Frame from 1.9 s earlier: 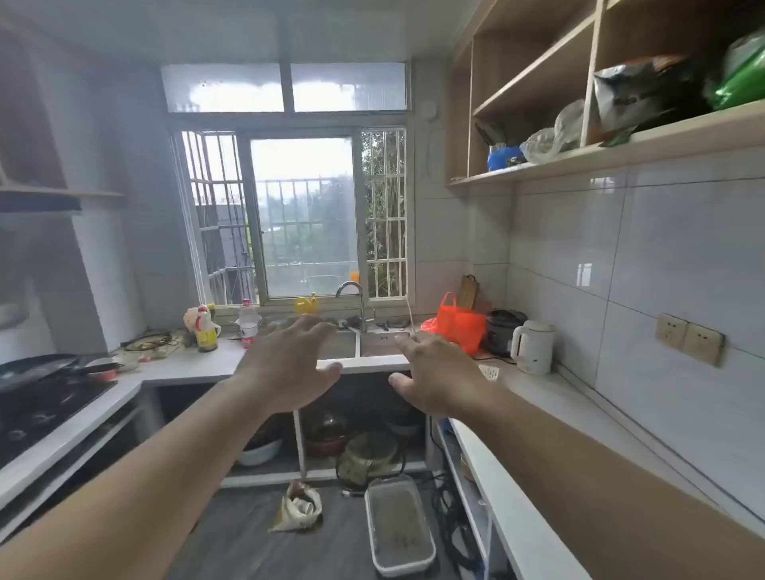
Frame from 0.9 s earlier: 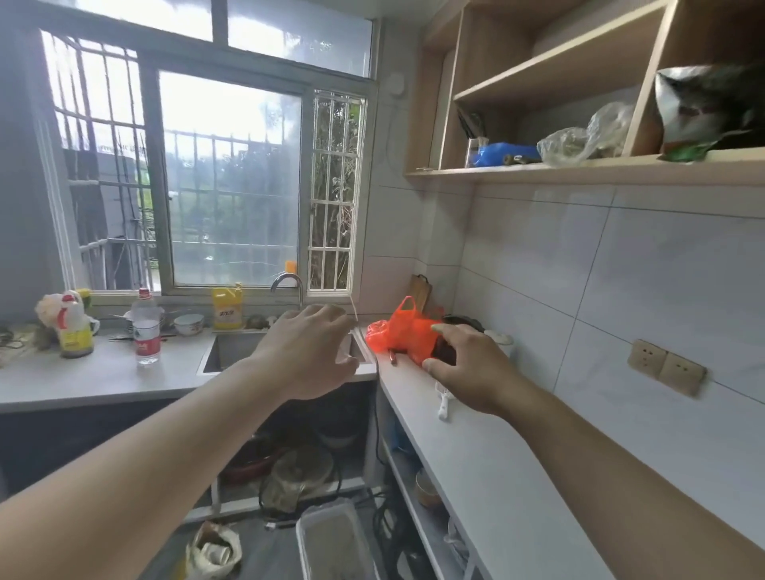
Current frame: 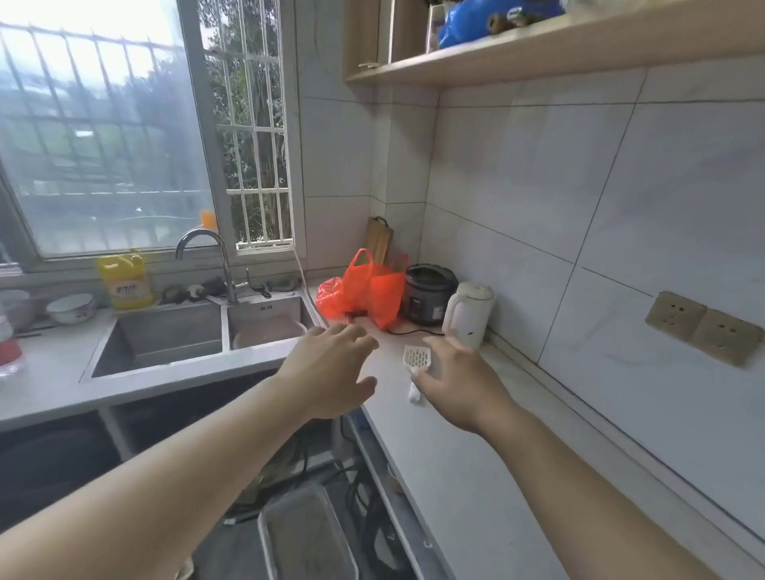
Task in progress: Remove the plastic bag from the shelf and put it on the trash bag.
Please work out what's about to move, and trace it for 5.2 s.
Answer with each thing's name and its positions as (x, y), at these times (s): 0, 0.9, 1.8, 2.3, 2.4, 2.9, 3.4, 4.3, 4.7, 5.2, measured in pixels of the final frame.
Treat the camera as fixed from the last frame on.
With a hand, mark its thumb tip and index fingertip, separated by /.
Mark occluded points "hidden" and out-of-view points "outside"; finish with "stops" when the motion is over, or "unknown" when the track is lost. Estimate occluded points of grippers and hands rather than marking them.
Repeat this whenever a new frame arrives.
white slotted litter scoop: (416, 366) (416, 366) (415, 365) (418, 368) (414, 361) (416, 295) (428, 202) (380, 77) (366, 67) (350, 64)
blue plastic bag: (484, 19) (484, 19) (484, 19) (484, 19) (484, 19) (484, 19) (484, 19) (484, 19) (457, 22) (492, 21)
left hand: (378, 375)/(379, 341) (414, 373)/(413, 361) (427, 370)/(412, 367) (416, 374)/(412, 372) (416, 366)/(412, 367) (416, 304)/(413, 301) (430, 220)/(423, 216) (369, 104)/(373, 98) (367, 89)/(368, 89) (357, 88)/(356, 86)
right hand: (417, 369)/(424, 345) (438, 367)/(448, 357) (436, 378)/(445, 378) (428, 373)/(432, 374) (424, 367)/(427, 369) (437, 296)/(439, 303) (444, 209)/(446, 216) (411, 55)/(419, 50) (452, 25)/outside (470, 10)/outside

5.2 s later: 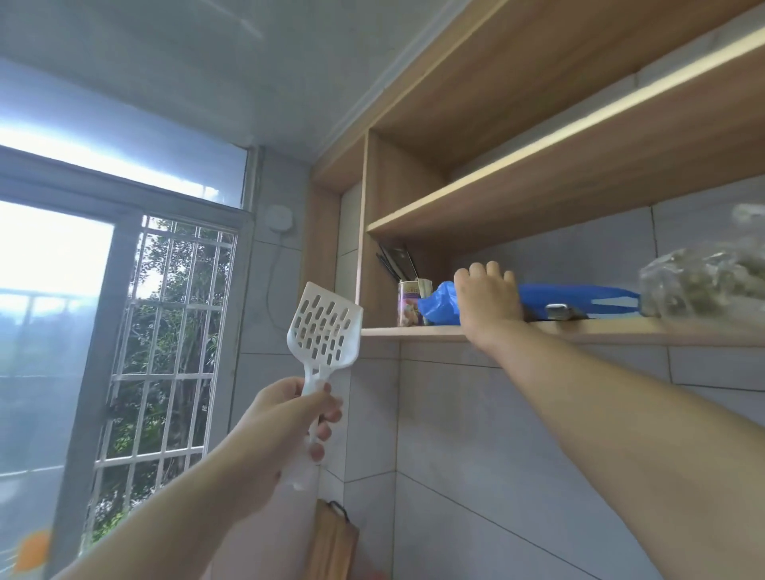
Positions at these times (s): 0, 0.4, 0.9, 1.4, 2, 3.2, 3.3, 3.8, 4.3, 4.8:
white slotted litter scoop: (320, 355) (295, 349) (236, 417) (181, 445) outside hidden hidden hidden hidden hidden
blue plastic bag: (490, 304) (419, 305) (348, 407) (304, 485) outside hidden hidden hidden hidden hidden
left hand: (340, 408)/(335, 397) (333, 391)/(328, 394) (296, 422)/(294, 440) (240, 501)/(209, 505) outside unknown
right hand: (478, 298)/(464, 285) (433, 302)/(423, 321) (344, 418)/(354, 458) (366, 496)/(365, 411) outside unknown

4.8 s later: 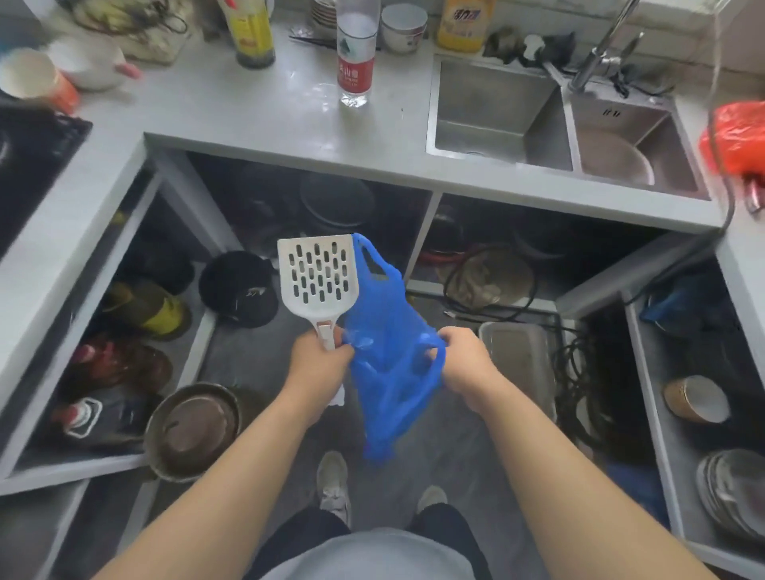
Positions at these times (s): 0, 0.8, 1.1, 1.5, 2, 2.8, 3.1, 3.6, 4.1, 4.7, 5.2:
white slotted litter scoop: (322, 305) (377, 217) (358, 228) (343, 255) (368, 304) (395, 364) (384, 366) (380, 365) (362, 348) (415, 361) (391, 353)
blue plastic bag: (388, 353) (443, 288) (434, 308) (395, 318) (420, 342) (433, 387) (423, 392) (422, 387) (426, 385) (440, 386) (433, 390)
left hand: (347, 353)/(348, 354) (413, 266)/(416, 268) (386, 269)/(392, 264) (370, 294)/(366, 286) (392, 332)/(385, 325) (404, 379)/(402, 379) (392, 380)/(393, 384) (383, 372)/(390, 377) (378, 369)/(372, 371) (431, 394)/(413, 384) (403, 380)/(397, 371)
right hand: (436, 362)/(437, 363) (470, 286)/(488, 280) (479, 335)/(480, 334) (411, 363)/(418, 365) (454, 387)/(447, 371) (467, 390)/(458, 387) (457, 381)/(450, 385) (457, 374)/(453, 373) (461, 371)/(456, 375) (456, 367)/(450, 372) (460, 387)/(458, 381)

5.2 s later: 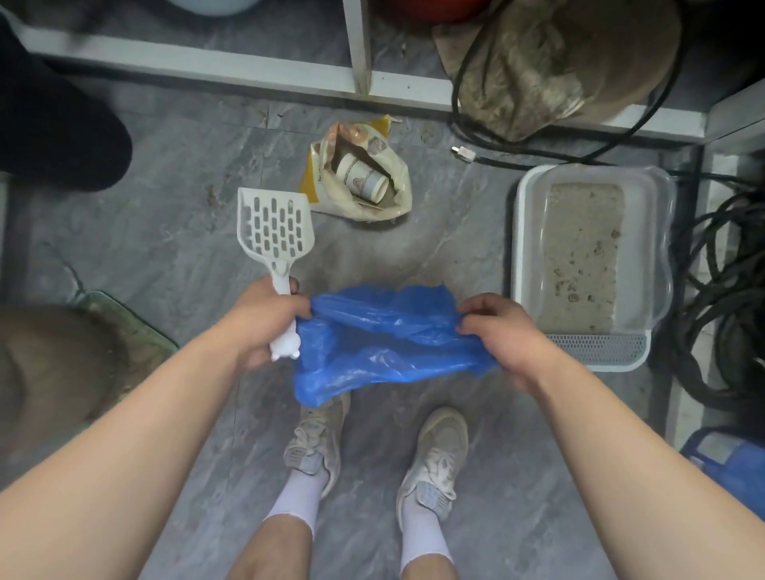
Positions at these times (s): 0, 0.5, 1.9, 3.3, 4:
white slotted litter scoop: (277, 251) (273, 267) (318, 246) (377, 233) (367, 239)
blue plastic bag: (388, 338) (371, 326) (394, 335) (422, 325) (419, 312)
left hand: (310, 318)/(294, 296) (320, 310)/(310, 302) (349, 292)/(345, 289) (385, 268)/(380, 267) (377, 277)/(372, 277)
right hand: (460, 328)/(456, 312) (401, 323)/(440, 270) (463, 322)/(467, 295) (432, 278)/(459, 267) (416, 319)/(434, 284)

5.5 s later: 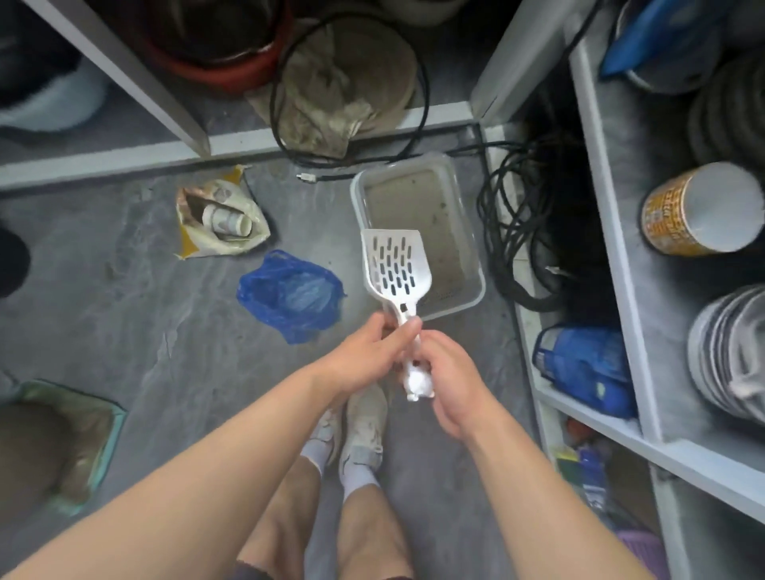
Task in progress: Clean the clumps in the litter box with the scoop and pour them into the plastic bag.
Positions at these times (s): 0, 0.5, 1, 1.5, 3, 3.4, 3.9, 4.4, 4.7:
white slotted litter scoop: (402, 293) (511, 330) (488, 303) (476, 228) (441, 237) (449, 264) (439, 283) (422, 274) (415, 262)
left hand: (422, 315)/(407, 332) (432, 360)/(415, 351) (410, 321)/(396, 315) (406, 294)/(375, 285) (416, 255)/(413, 229) (402, 288)/(393, 273) (389, 277)/(384, 250) stops
right hand: (410, 354)/(393, 348) (518, 394)/(498, 369) (482, 333)/(487, 337) (469, 255)/(474, 254) (450, 251)/(449, 257) (459, 271)/(463, 268) (455, 281)/(453, 285) (431, 282)/(428, 287) (420, 271)/(419, 279)

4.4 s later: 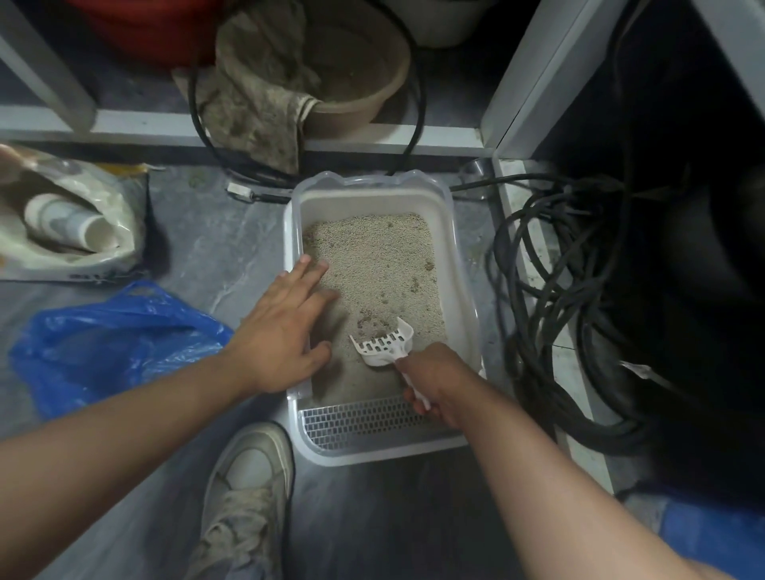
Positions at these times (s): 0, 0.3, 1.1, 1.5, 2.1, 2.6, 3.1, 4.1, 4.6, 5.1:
white slotted litter scoop: (390, 350) (382, 328) (366, 303) (382, 292) (377, 291) (385, 295) (382, 304) (382, 288) (281, 291) (177, 350)
left hand: (328, 348)/(334, 291) (324, 345)/(329, 289) (325, 341)/(332, 288) (330, 342)/(334, 293) (323, 342)/(328, 300) (321, 342)/(326, 301) (324, 342)/(327, 301) (324, 340)/(324, 278) (163, 341)/(147, 276) (137, 400)/(116, 341)
right hand: (406, 369)/(400, 376) (388, 346)/(385, 359) (362, 324)/(357, 328) (378, 318)/(373, 325) (373, 315)/(367, 326) (381, 319)/(373, 329) (377, 331)/(372, 345) (383, 315)/(378, 337) (294, 324)/(299, 352) (198, 375)/(212, 382)

